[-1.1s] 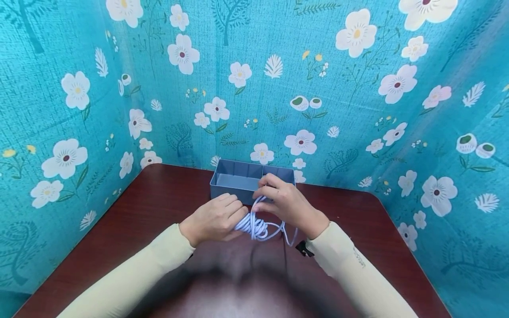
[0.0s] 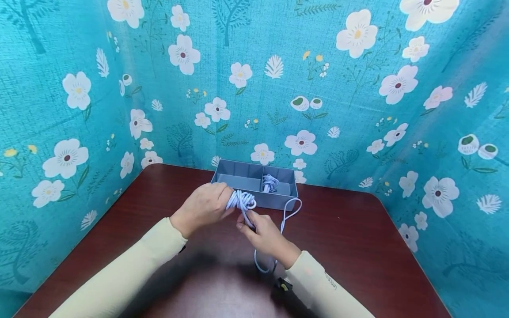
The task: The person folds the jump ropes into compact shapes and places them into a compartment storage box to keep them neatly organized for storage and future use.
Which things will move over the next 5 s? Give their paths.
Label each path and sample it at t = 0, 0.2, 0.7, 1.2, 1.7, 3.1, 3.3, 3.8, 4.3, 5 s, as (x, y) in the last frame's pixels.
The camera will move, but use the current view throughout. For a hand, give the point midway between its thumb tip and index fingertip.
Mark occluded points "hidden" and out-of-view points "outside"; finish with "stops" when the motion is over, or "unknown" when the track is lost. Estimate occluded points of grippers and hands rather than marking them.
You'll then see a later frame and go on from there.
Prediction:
lavender jump rope: (239, 201) (237, 195) (231, 188) (238, 200) (248, 212) (247, 205) (246, 197) (242, 192) (236, 187) (240, 204)
left hand: (236, 199) (231, 193) (225, 189) (232, 200) (244, 208) (243, 201) (239, 195) (231, 187) (227, 183) (237, 197)
right hand: (243, 225) (242, 234) (255, 237) (262, 211) (261, 195) (250, 206) (248, 211) (243, 227) (242, 232) (250, 212)

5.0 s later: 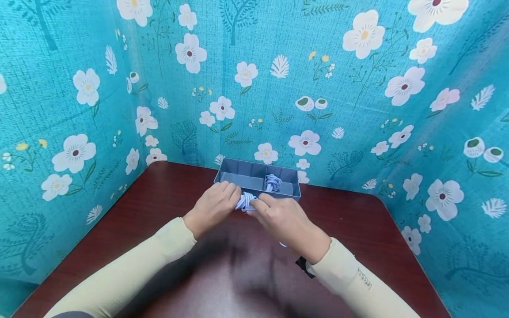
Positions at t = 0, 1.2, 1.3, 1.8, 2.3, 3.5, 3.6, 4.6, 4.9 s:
lavender jump rope: (244, 202) (249, 216) (250, 215) (250, 208) (239, 181) (247, 211) stops
left hand: (241, 196) (244, 202) (244, 201) (244, 195) (230, 175) (242, 198) stops
right hand: (254, 210) (255, 206) (252, 209) (237, 221) (231, 233) (253, 198) (254, 195) (257, 200) (255, 208)

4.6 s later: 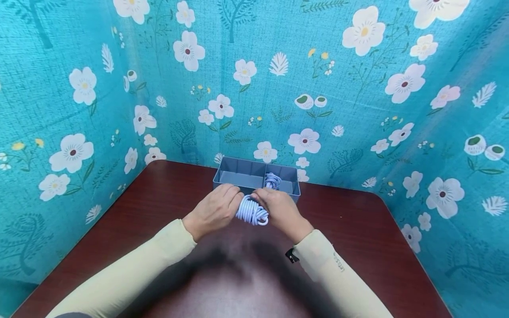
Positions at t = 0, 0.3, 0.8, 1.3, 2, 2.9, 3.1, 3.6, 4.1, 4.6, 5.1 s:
lavender jump rope: (250, 211) (249, 209) (252, 200) (249, 194) (249, 209) (256, 229) (258, 228) (255, 213) (253, 200) (247, 182) (248, 179)
left hand: (243, 199) (242, 199) (243, 188) (238, 183) (245, 199) (252, 212) (253, 211) (251, 201) (250, 194) (239, 181) (239, 181)
right hand: (256, 200) (254, 207) (241, 219) (243, 226) (258, 214) (273, 196) (274, 194) (275, 203) (268, 189) (260, 187) (252, 185)

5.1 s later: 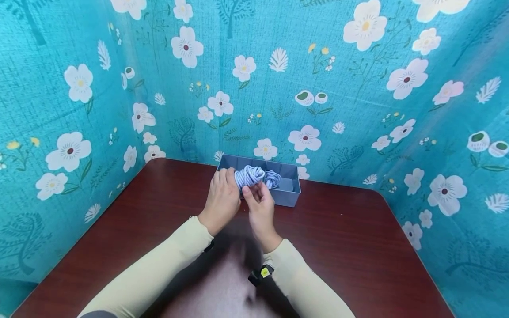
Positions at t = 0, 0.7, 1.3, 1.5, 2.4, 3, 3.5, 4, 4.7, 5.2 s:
lavender jump rope: (247, 177) (251, 171) (252, 169) (251, 169) (243, 167) (240, 164) (234, 164) (229, 170) (226, 172) (226, 173)
left hand: (239, 179) (246, 181) (234, 184) (223, 182) (218, 178) stops
right hand: (252, 183) (262, 173) (265, 167) (264, 166) (252, 163) (250, 159) (243, 160) (237, 167) (233, 171) (233, 170)

